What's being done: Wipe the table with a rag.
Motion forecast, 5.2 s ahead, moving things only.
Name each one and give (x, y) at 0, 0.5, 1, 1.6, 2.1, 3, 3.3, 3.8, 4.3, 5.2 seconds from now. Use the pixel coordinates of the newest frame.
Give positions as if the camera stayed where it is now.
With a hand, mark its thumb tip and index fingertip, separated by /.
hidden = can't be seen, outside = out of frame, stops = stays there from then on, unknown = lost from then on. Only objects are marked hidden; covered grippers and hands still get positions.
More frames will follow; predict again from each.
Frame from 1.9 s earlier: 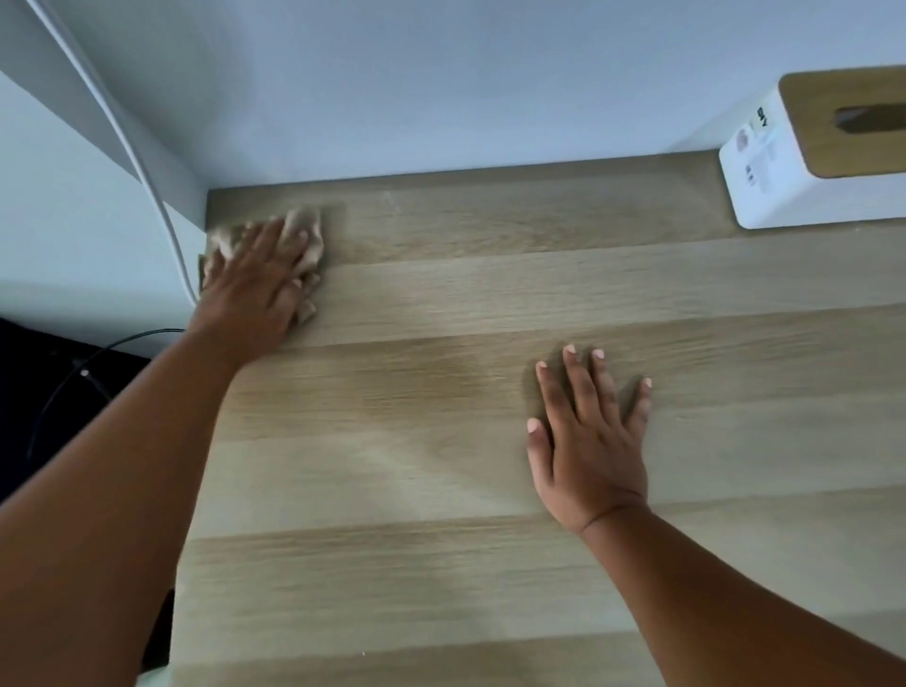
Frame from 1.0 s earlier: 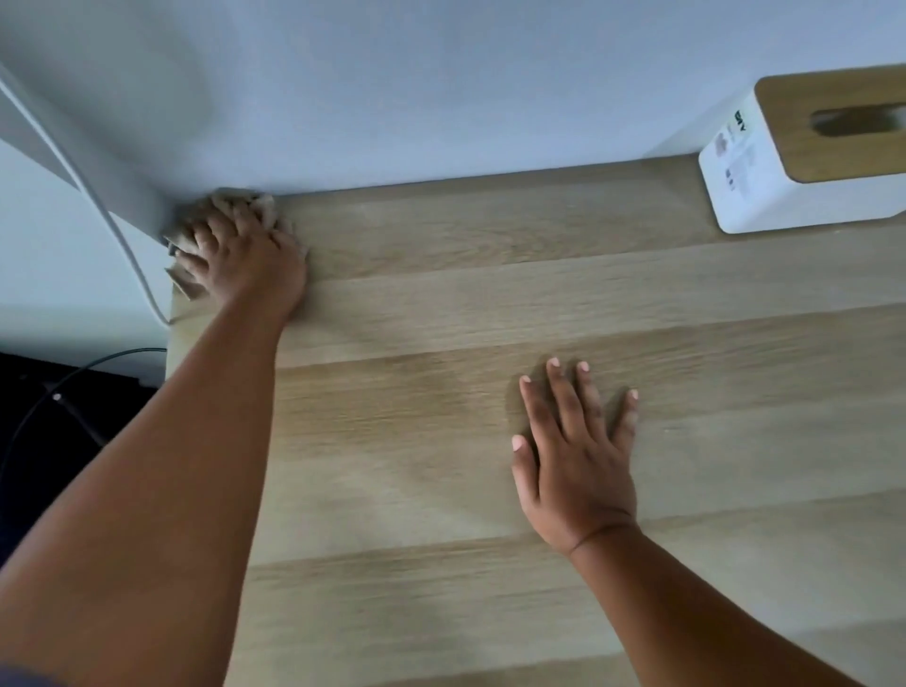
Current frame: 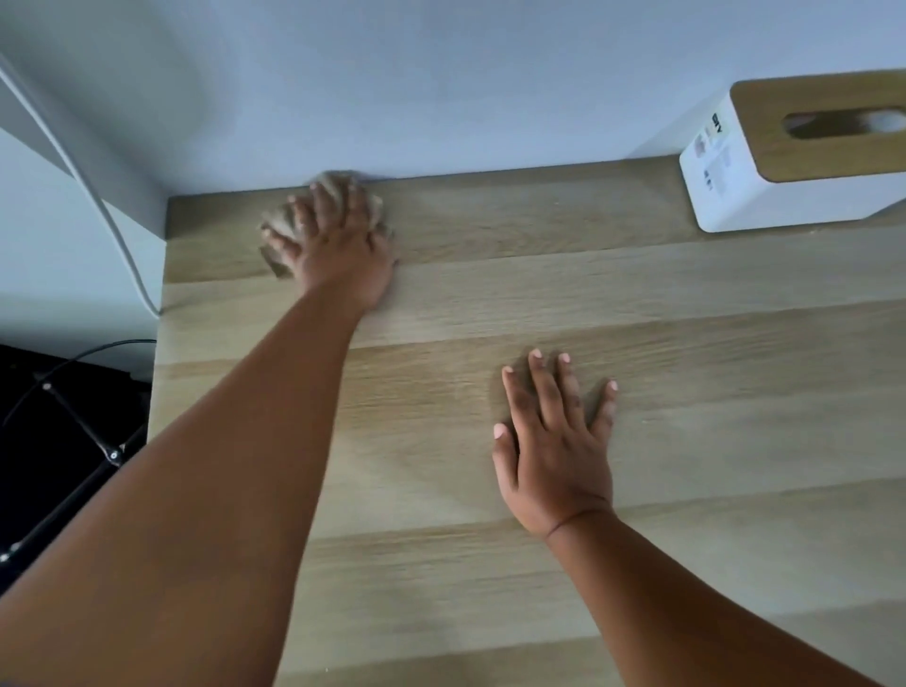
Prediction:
beige rag: (328, 227) (417, 322) (442, 502) (469, 634) (580, 585) (584, 556) (585, 539) (544, 355) (482, 233) (536, 278)
left hand: (381, 226)/(355, 186) (456, 361)/(454, 303) (488, 553)/(488, 481) outside/(516, 604) (642, 654)/(620, 564) (495, 485)/(449, 409) (489, 467)/(446, 400) (485, 472)/(444, 401) stops
right hand: (507, 426)/(516, 370) (505, 429)/(511, 373) (526, 446)/(526, 386) (624, 595)/(617, 533) (737, 613)/(726, 549) (566, 587)/(572, 513) (565, 572)/(571, 494) (524, 371)/(524, 320) (458, 240)/(467, 200) (516, 302)/(526, 256)

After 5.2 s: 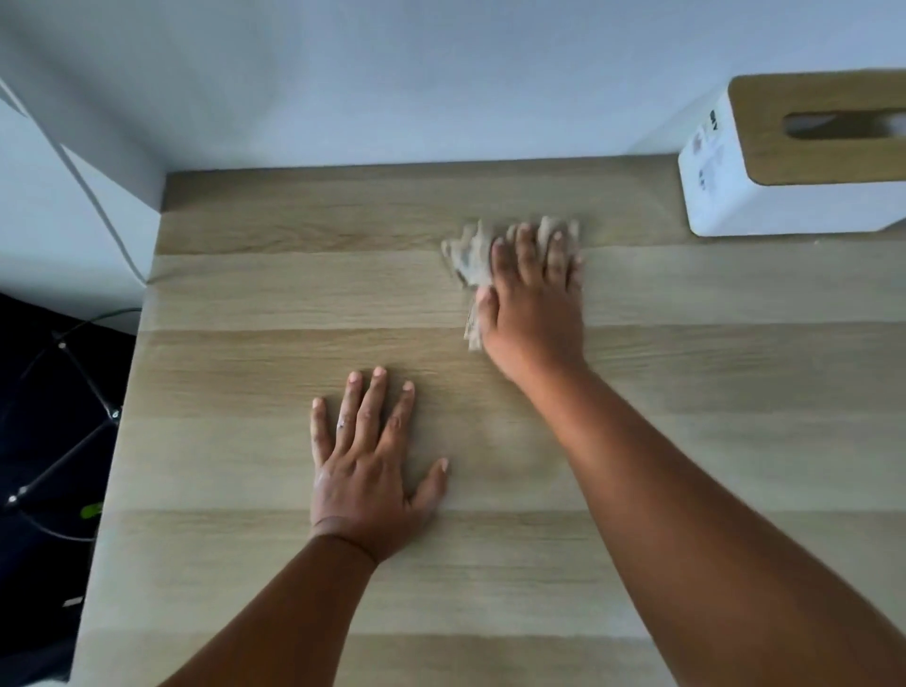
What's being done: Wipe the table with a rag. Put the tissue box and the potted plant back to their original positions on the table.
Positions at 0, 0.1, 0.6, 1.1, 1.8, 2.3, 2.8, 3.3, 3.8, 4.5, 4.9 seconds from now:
beige rag: (512, 272) (518, 341) (585, 352) (742, 416) (761, 518) (732, 593) outside outside outside outside outside
left hand: (438, 458)/(401, 383) (438, 459)/(401, 383) (439, 456)/(402, 384) (439, 455)/(403, 385) (439, 464)/(407, 393) (615, 575)/(587, 502) (725, 592)/(680, 508) (722, 587)/(679, 505) (710, 588)/(678, 506) (690, 522)/(654, 460) (778, 440)/(714, 384)
right hand: (489, 295)/(505, 250) (500, 370)/(510, 319) (539, 375)/(568, 323) (687, 418)/(733, 387) (734, 543)/(751, 483) (696, 638)/(694, 560) outside outside outside outside outside

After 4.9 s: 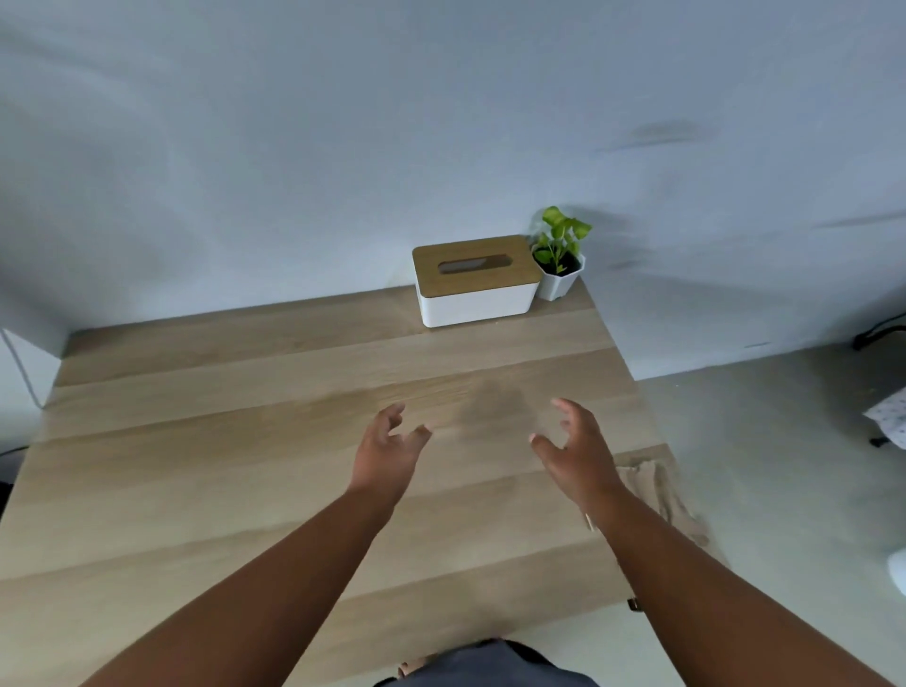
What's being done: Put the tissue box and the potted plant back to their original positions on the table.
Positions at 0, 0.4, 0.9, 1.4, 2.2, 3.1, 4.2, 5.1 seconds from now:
white tissue box with wooden lid: (476, 279) (476, 279) (476, 279) (475, 274) (463, 269) (368, 291) (323, 295) (322, 294)
left hand: (429, 424)/(406, 403) (445, 347)/(411, 335) (446, 303)/(408, 289) (456, 292)/(420, 272) (440, 289)/(405, 266) (336, 312)/(300, 290) (287, 315)/(255, 292) (286, 313)/(250, 293)
right hand: (534, 438)/(552, 402) (530, 365)/(554, 337) (522, 314)/(547, 292) (509, 288)/(536, 266) (501, 282)/(528, 262) (403, 306)/(434, 282) (353, 308)/(385, 287) (354, 308)/(386, 287)

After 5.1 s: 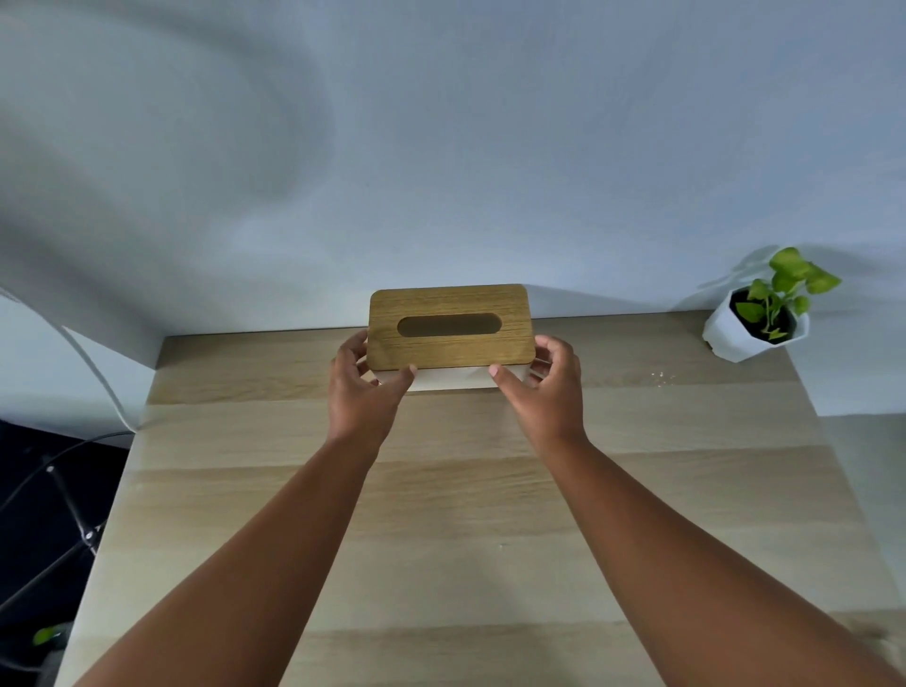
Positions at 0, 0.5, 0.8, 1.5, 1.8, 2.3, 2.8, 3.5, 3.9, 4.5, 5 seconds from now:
beige rag: (878, 637) (878, 637) (878, 637) (878, 637) outside outside (746, 518) (660, 395) (690, 474) (649, 399) (662, 391)
left hand: (410, 364)/(368, 332) (402, 381)/(352, 345) (450, 419)/(404, 379) (605, 584)/(574, 522) (611, 591)/(570, 519) (607, 567)/(559, 497) (597, 561)/(553, 492) stops
right hand: (495, 367)/(535, 338) (514, 383)/(552, 354) (561, 431)/(587, 403) outside/(823, 652) outside outside/(831, 644) (714, 530)/(716, 477) (634, 404)/(637, 366) (673, 497)/(662, 446) (623, 409)/(624, 372) (637, 393)/(645, 358)

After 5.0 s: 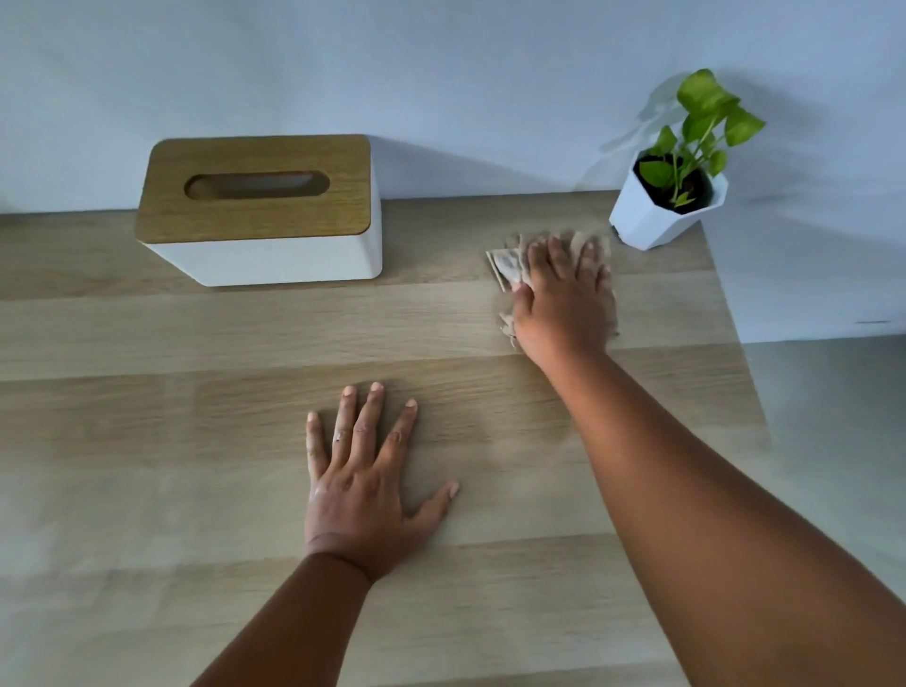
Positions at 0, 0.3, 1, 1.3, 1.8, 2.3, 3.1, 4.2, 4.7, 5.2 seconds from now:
beige rag: (552, 283) (548, 351) (528, 349) (518, 292) (535, 357) (472, 301) (468, 345) (607, 349) (575, 466) (656, 343)
right hand: (521, 285)/(537, 245) (529, 369)/(519, 323) (500, 374)/(509, 320) (475, 297)/(504, 261) (520, 375)/(523, 324) (448, 318)/(459, 274) (452, 368)/(458, 319) (576, 355)/(602, 311) (557, 494)/(559, 431) (619, 342)/(651, 303)

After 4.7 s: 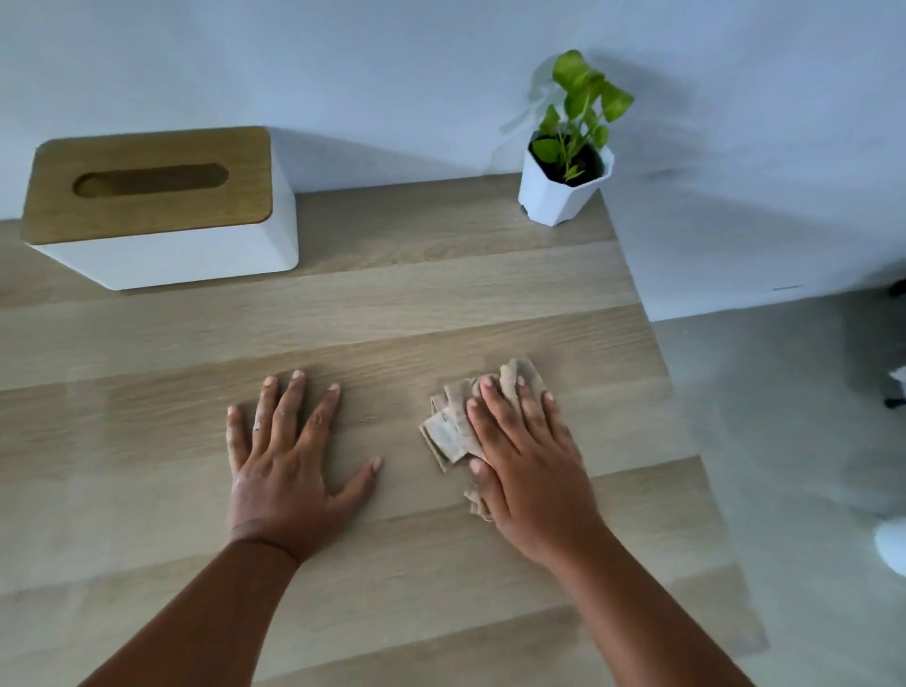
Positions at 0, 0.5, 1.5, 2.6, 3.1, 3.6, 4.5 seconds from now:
beige rag: (491, 429) (564, 310) (510, 344) (633, 477) (678, 591) (611, 563) (696, 612)
left hand: (372, 458)/(329, 388) (374, 457)/(329, 387) (372, 461)/(330, 392) (443, 545)/(409, 462) (442, 535)/(405, 458) stops
right hand: (481, 460)/(480, 401) (532, 312)/(559, 275) (473, 360)/(497, 314) (586, 467)/(604, 411) (640, 596)/(637, 528) (563, 571)/(575, 502) (644, 600)/(652, 537)

